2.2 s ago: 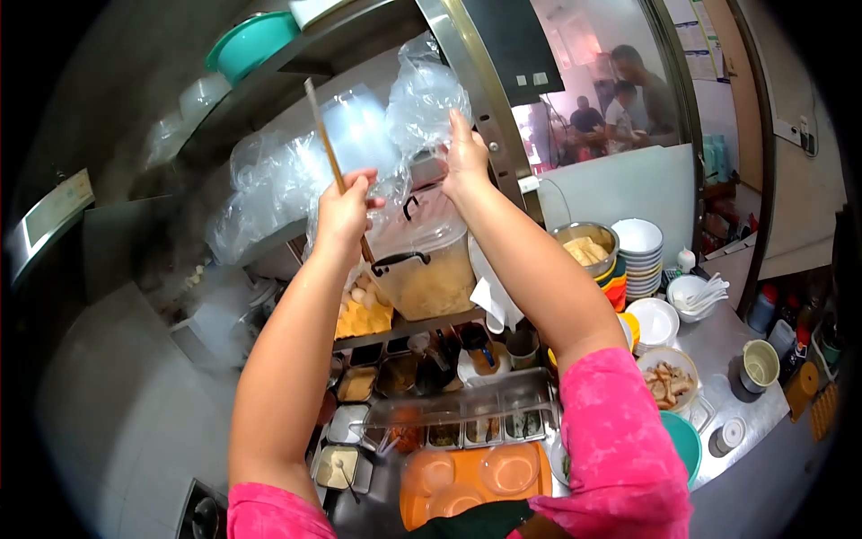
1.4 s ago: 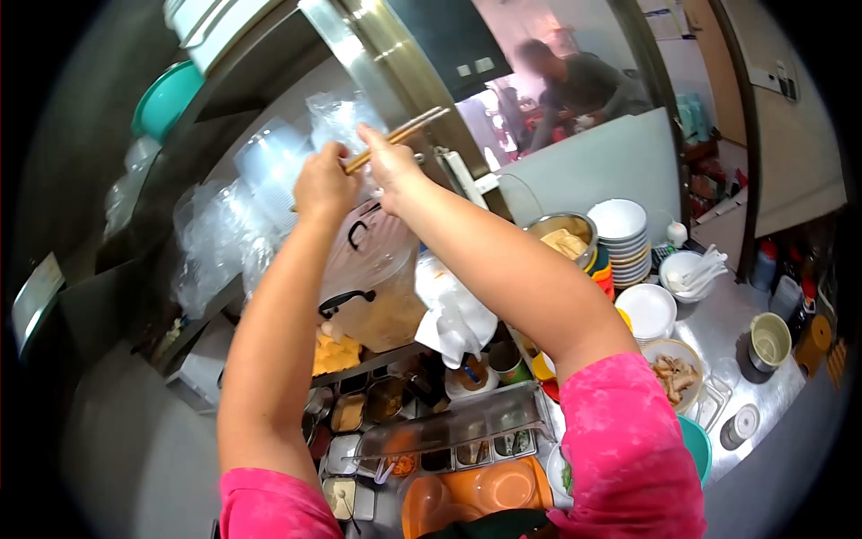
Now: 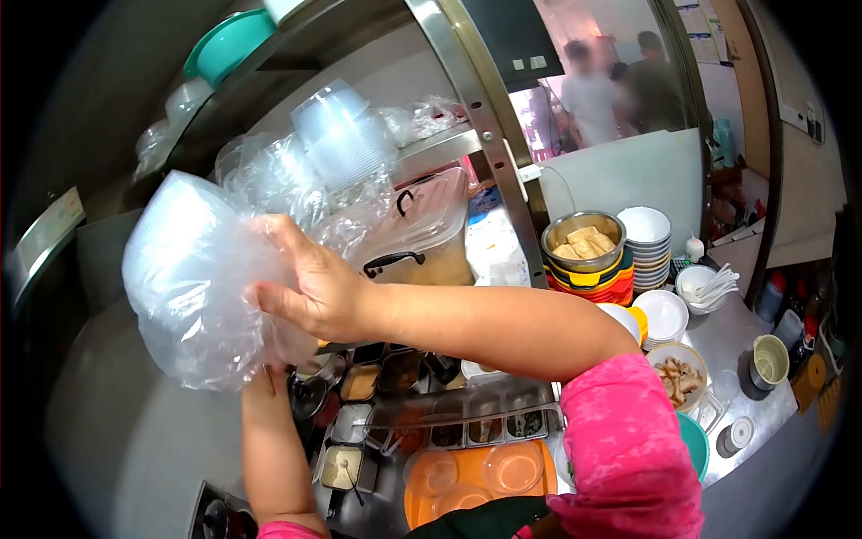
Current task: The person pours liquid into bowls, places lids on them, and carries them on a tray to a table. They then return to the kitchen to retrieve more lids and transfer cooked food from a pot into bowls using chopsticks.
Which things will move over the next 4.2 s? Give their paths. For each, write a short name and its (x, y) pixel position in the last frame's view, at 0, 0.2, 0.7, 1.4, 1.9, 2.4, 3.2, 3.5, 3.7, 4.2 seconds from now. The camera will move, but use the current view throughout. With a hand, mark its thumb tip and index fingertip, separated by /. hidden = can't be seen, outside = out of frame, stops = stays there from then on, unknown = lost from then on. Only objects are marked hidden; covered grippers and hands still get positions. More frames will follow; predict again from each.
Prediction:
pair of long wooden chopsticks: (269, 377) (280, 404) (261, 406) (230, 410) (373, 146) (359, 136) (350, 207) (301, 348) (345, 446) (380, 459)
large clear bag of stacked plastic containers: (205, 280) (230, 317) (216, 424) (271, 336) (422, 101) (374, 102) (359, 140) hidden hidden hidden
small crumpled clear plastic bag: (420, 121) (420, 121) (436, 107) (522, 126) (799, 358) (770, 404) (765, 411) stops
left hand: (222, 289)/(244, 261) (228, 358)/(244, 331) (220, 451)/(230, 425) (231, 404)/(250, 367) (382, 102)/(394, 118) (360, 113)/(364, 118) (370, 189)/(363, 176) (329, 351)/(321, 334) (374, 450)/(375, 438) (408, 468)/(408, 460)
right hand: (252, 301)/(251, 229) (253, 333)/(266, 277) (397, 128)/(374, 103) (503, 137)/(506, 108) (786, 409)/(796, 404) (759, 438)/(773, 420) (720, 315)/(717, 284) (720, 357)/(719, 336) (742, 443)/(750, 427) (724, 452)/(735, 431)

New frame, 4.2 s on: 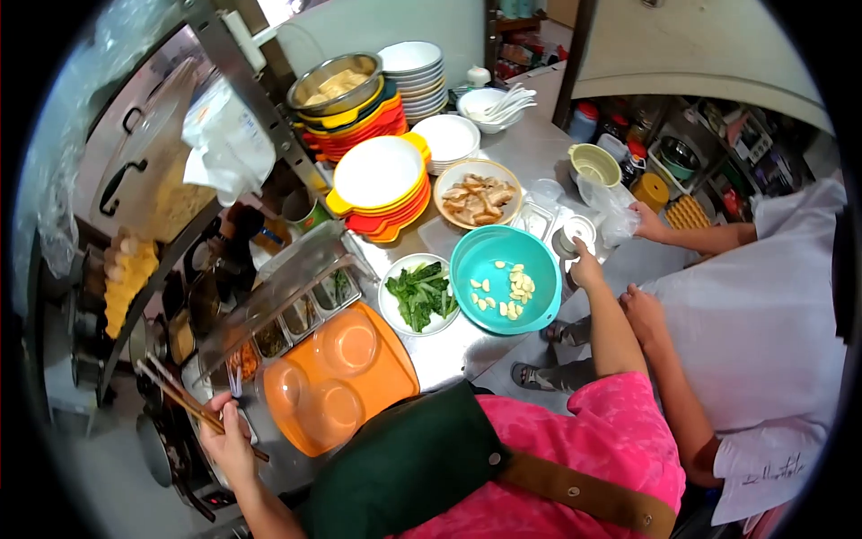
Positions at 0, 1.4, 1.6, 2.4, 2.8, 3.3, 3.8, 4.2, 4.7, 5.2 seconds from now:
pair of long wooden chopsticks: (199, 410) (208, 529) (193, 512) (151, 454) (146, 455) (133, 456) (191, 500) (273, 481) (311, 389) (356, 335)
worn maroon saucepan with black-tipped handle: hidden (163, 453) (163, 453) (163, 453) (163, 453) (159, 479) (181, 506) (232, 484) (257, 412) (260, 409)
left hand: (228, 403)/(225, 395) outside outside (248, 514)/(227, 506) (193, 502)/(197, 491) (192, 521)/(191, 518) outside outside (322, 520)/(320, 509) (339, 485)/(334, 481)
right hand: (574, 258)/(578, 236) (196, 528)/(193, 516) (165, 515)/(158, 505) (140, 455)/(144, 447) (140, 454)/(144, 451) (122, 447)/(128, 448) (175, 490)/(175, 485) (276, 470)/(273, 469) (335, 365)/(326, 373) (379, 314)/(369, 320)

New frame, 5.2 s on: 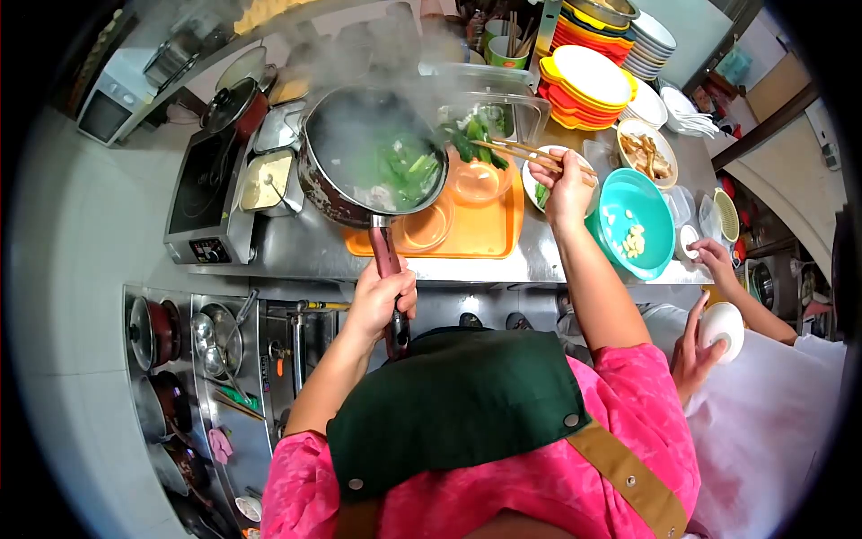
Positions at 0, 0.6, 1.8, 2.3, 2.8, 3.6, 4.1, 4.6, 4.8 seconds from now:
pair of long wooden chopsticks: (531, 155) (447, 157) (460, 133) (484, 112) (488, 123) (485, 132) (540, 120) (527, 137) (526, 143)
worn maroon saucepan with black-tipped handle: (372, 156) (392, 153) (405, 146) (404, 144) (412, 138) (416, 137) (404, 143) (400, 155) (400, 155)
left hand: (411, 274)/(405, 268) (452, 275)/(440, 267) (484, 262)/(468, 254) (484, 264)/(468, 255) (490, 265)/(475, 254) (495, 268)/(480, 257) (492, 266)/(475, 257) (480, 277)/(467, 263) (481, 278)/(467, 264)
right hand: (569, 151)/(551, 152) (430, 129)/(424, 133) (443, 114)/(438, 120) (471, 97)/(478, 104) (476, 106)/(478, 117) (473, 116)/(471, 122) (548, 102)/(541, 111) (534, 129)/(526, 135) (535, 128)/(524, 135)

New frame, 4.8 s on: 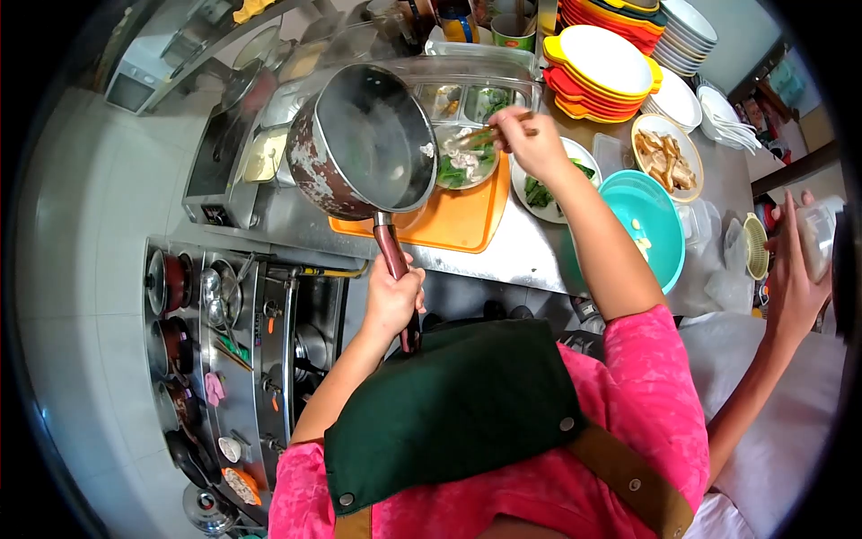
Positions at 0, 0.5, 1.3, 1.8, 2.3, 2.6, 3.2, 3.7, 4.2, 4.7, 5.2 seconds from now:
pair of long wooden chopsticks: (490, 132) (425, 130) (467, 110) (492, 117) (521, 138) (485, 150) (482, 138) (520, 136) (500, 150) (384, 243) (419, 261)
worn maroon saucepan with black-tipped handle: (364, 141) (365, 133) (369, 134) (367, 128) (362, 135) (351, 144) (342, 156) (306, 169) (219, 189) (175, 179) (199, 153)
left hand: (417, 275)/(408, 258) (418, 280)/(411, 263) (426, 268)/(413, 254) (428, 263)/(414, 249) (412, 266)/(403, 253) (403, 272)/(394, 259) (387, 286)/(380, 272) (354, 296)/(352, 283) (245, 300)/(246, 287) (175, 212)/(175, 224) (189, 185)/(200, 185)
right hand: (499, 115)/(492, 123) (430, 120)/(418, 125) (458, 97)/(462, 105) (492, 100)/(489, 109) (525, 125)/(516, 137) (494, 139)/(486, 149) (491, 126)/(483, 131) (529, 122)/(524, 129) (531, 131)/(521, 135) (403, 261)/(397, 255) (430, 276)/(428, 268)

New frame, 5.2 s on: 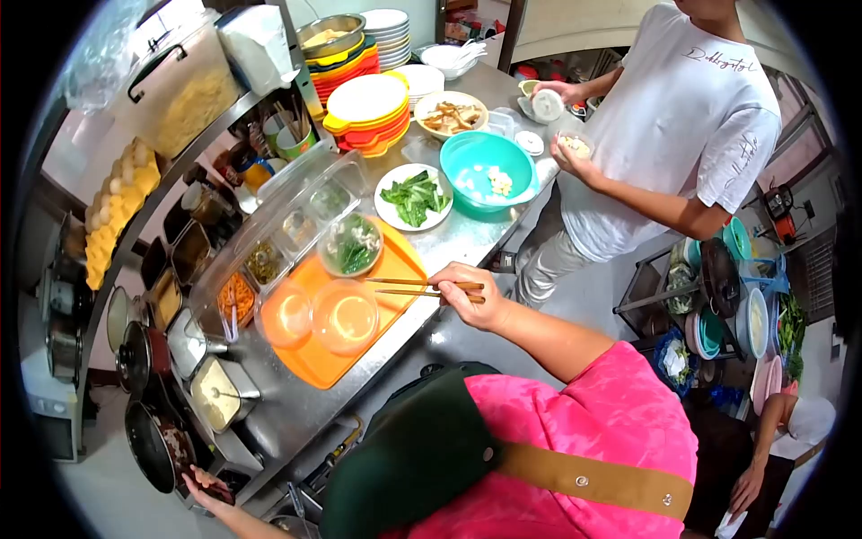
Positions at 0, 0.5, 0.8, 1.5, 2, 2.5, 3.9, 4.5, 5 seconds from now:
pair of long wooden chopsticks: (426, 288) (384, 244) (278, 367) outside outside (359, 497) (272, 315) (264, 277) (278, 289)
worn maroon saucepan with maroon handle: outside outside outside outside outside outside (227, 360) (226, 368) (225, 368)
left hand: (181, 475)/(190, 466) (263, 536)/(268, 533) outside outside outside outside (346, 416)/(345, 422) (337, 402)/(336, 406) (337, 393)/(335, 399)
right hand: (442, 286)/(434, 286) (402, 232)/(390, 229) (299, 337)/(291, 333) outside outside (362, 499)/(357, 490) (266, 276)/(267, 295) (266, 235)/(266, 255) (266, 267)/(273, 277)

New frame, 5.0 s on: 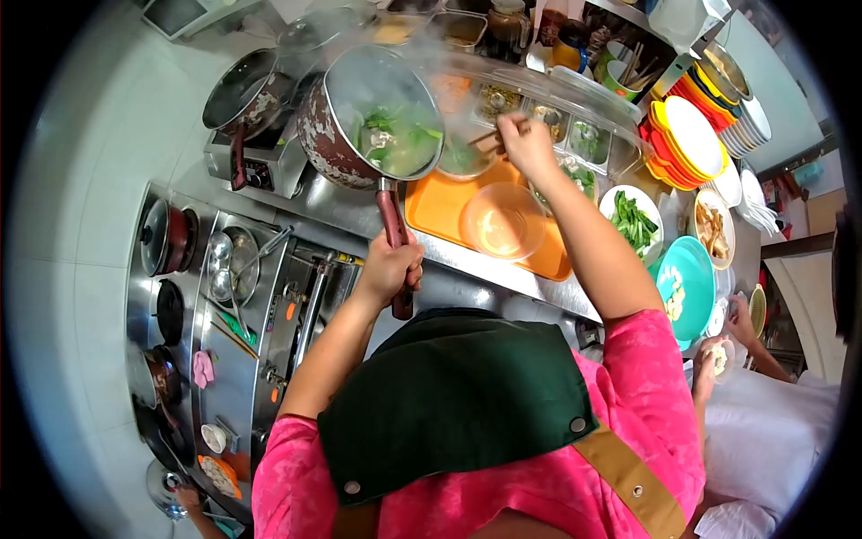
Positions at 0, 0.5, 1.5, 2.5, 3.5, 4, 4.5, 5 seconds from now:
pair of long wooden chopsticks: (493, 135) (392, 105) (419, 97) (463, 115) (501, 129) (488, 124) (524, 149) (513, 146)
worn maroon saucepan with maroon handle: (373, 117) (376, 123) (373, 117) (375, 108) (358, 105) (375, 104) (332, 90) (104, 268)
left hand: (421, 246)/(413, 247) (426, 254)/(420, 249) (433, 253)/(429, 243) (444, 249)/(436, 243) (434, 247)/(425, 240) (432, 255)/(424, 248) (421, 246)/(410, 238) (164, 286)/(164, 290)
right hand: (508, 112)/(501, 123) (381, 108)/(386, 111) (408, 86)/(411, 92) (457, 92)/(448, 98) (501, 122)/(496, 123) (493, 109)/(480, 111) (531, 143)/(526, 141) (569, 146)/(554, 145)

